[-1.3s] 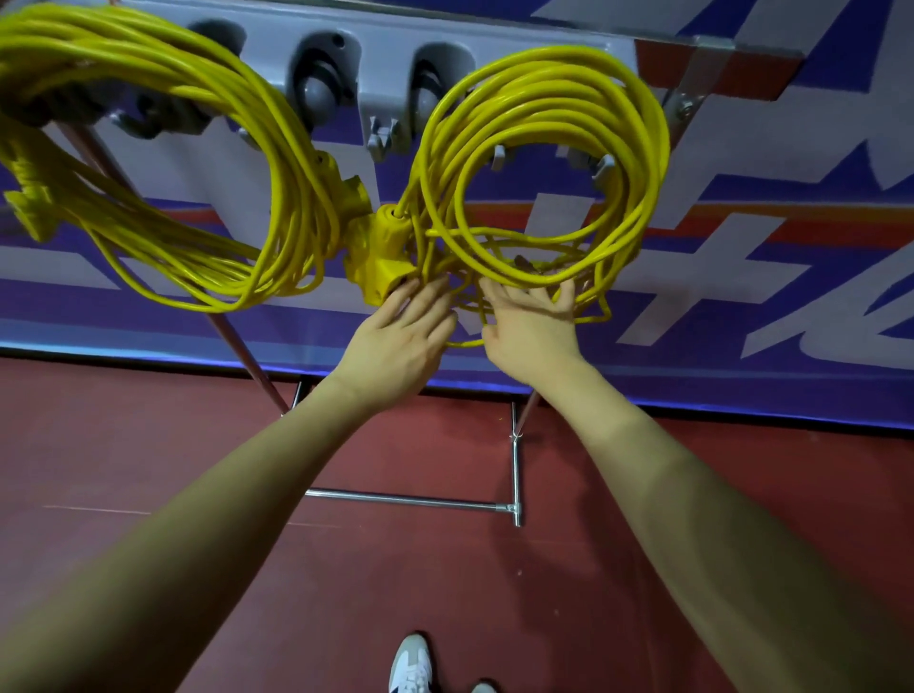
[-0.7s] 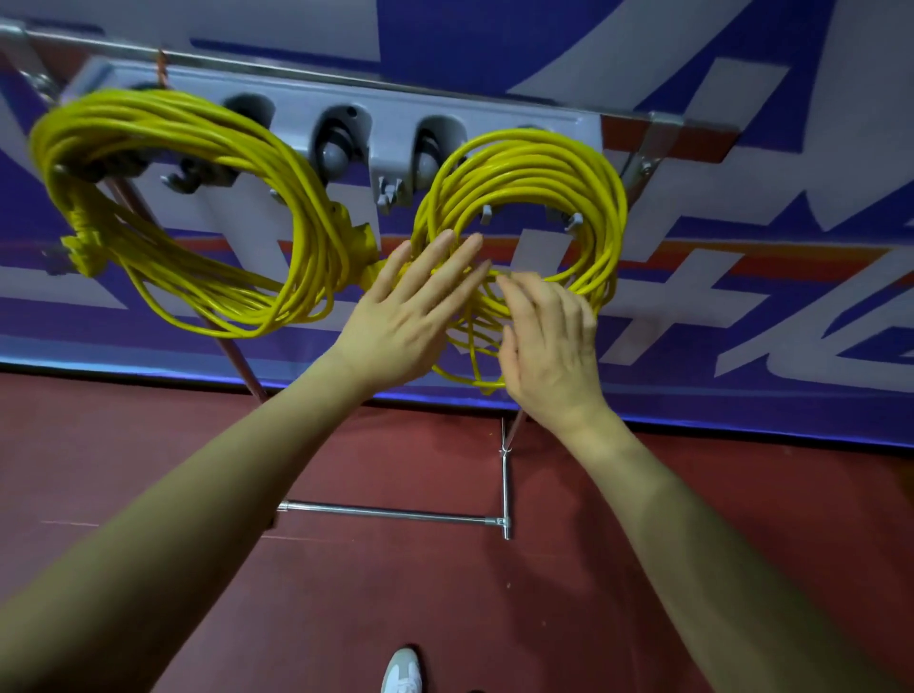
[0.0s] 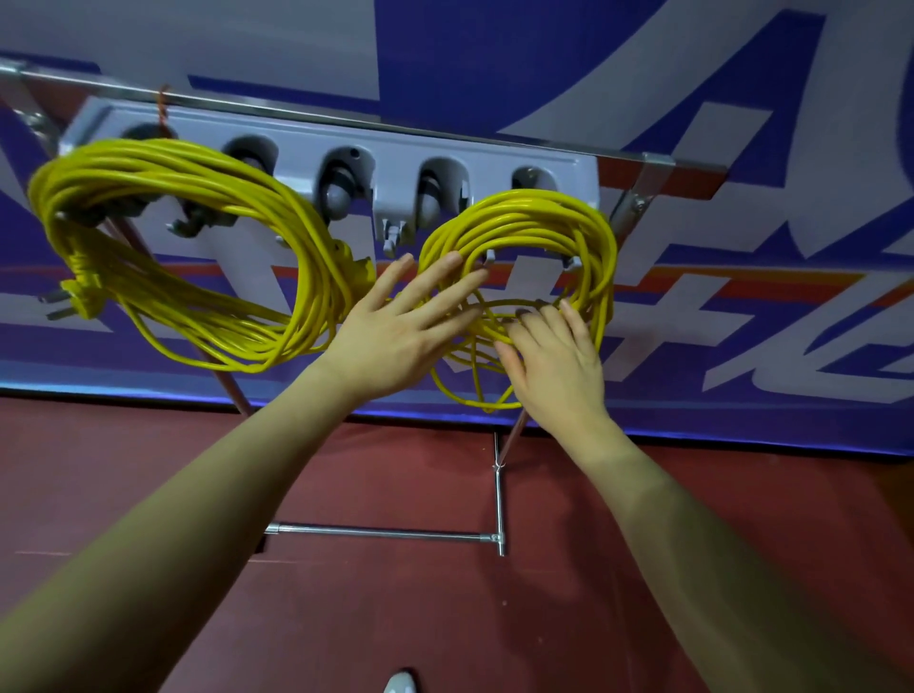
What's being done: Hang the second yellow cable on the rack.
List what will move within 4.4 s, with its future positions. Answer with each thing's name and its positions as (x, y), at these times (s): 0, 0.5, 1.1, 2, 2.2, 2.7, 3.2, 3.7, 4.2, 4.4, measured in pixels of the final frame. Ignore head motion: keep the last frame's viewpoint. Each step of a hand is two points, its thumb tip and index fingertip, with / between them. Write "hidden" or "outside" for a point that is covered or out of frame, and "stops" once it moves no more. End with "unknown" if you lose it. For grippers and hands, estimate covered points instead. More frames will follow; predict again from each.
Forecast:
left hand: (457, 320)/(474, 292) (469, 320)/(481, 299) (515, 237)/(498, 166) (500, 395)/(519, 350) (494, 422)/(493, 366) (513, 428)/(517, 388) (514, 431)/(527, 406) (497, 430)/(502, 398) (516, 439)/(487, 409) (497, 410)/(491, 405)
right hand: (507, 332)/(518, 325) (515, 323)/(523, 327) (570, 211)/(588, 152) (578, 297)/(611, 261) (546, 363)/(588, 323) (560, 386)/(560, 399) (542, 388)/(555, 361) (569, 379)/(572, 389) (559, 364)/(560, 372) (561, 362)/(559, 367)

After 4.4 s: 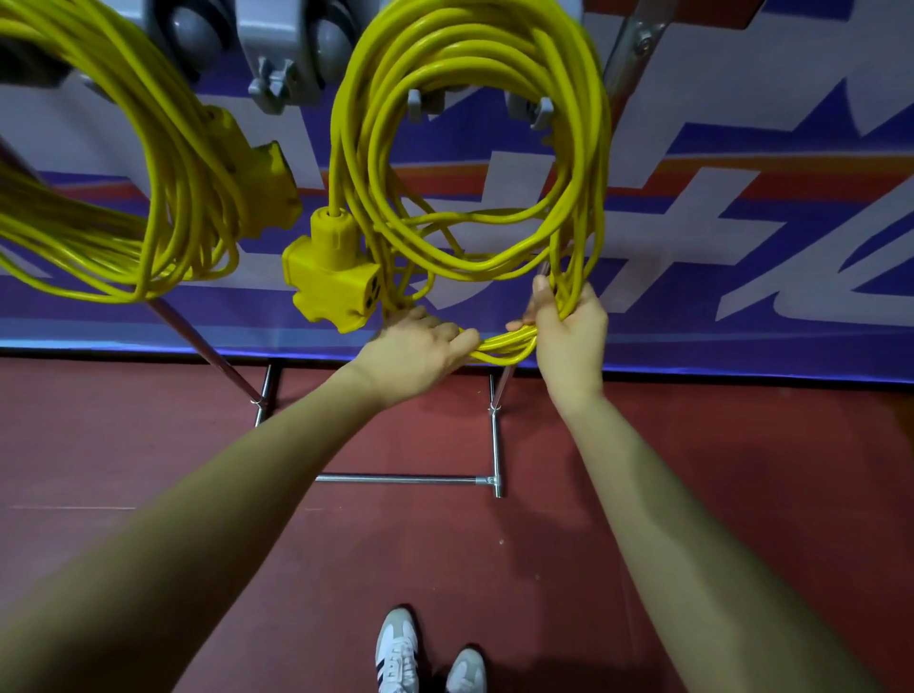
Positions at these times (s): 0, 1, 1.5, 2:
left hand: (466, 342)/(459, 337) (470, 339)/(485, 297) (450, 320)/(468, 307) (453, 370)/(462, 304)
right hand: (542, 279)/(539, 284) (517, 293)/(516, 306) (514, 297)/(511, 309) (506, 290)/(548, 287)

